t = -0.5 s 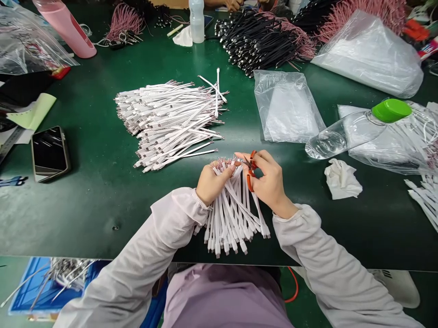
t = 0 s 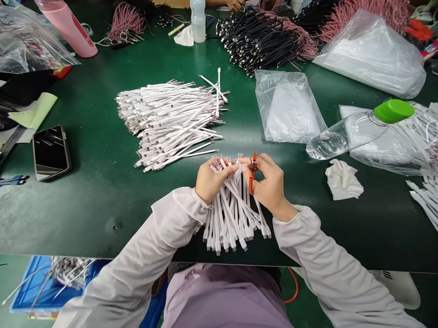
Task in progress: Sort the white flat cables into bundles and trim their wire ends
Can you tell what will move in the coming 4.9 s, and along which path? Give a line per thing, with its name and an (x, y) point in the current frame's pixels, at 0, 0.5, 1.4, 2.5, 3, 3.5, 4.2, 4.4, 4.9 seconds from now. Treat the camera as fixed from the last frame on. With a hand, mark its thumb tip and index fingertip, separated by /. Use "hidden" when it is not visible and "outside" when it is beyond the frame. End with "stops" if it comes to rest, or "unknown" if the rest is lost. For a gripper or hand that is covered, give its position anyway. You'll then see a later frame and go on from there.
red-handled scissors: (252, 171) (254, 171) (231, 188) (260, 168) (283, 171) (283, 171) (283, 171) (283, 171) hidden
bundle of white flat cables: (220, 206) (220, 208) (207, 203) (204, 195) (205, 196) (222, 225) (218, 226) stops
crumpled white tissue: (344, 180) (344, 180) (344, 180) (344, 180) (340, 179) (305, 164) (230, 171) (227, 160) (230, 158)
left hand: (239, 166)/(233, 166) (242, 169)/(235, 170) (207, 143)/(212, 151) (222, 171)/(214, 177) (229, 175)/(230, 175) (226, 208)/(230, 212) (226, 211)/(227, 214) stops
right hand: (246, 168)/(239, 164) (247, 168)/(239, 165) (232, 187)/(232, 193) (256, 170)/(259, 170) (338, 171)/(342, 164) (317, 164)/(316, 163) (235, 170)/(235, 174) (234, 160)/(232, 166) (234, 159)/(234, 165)

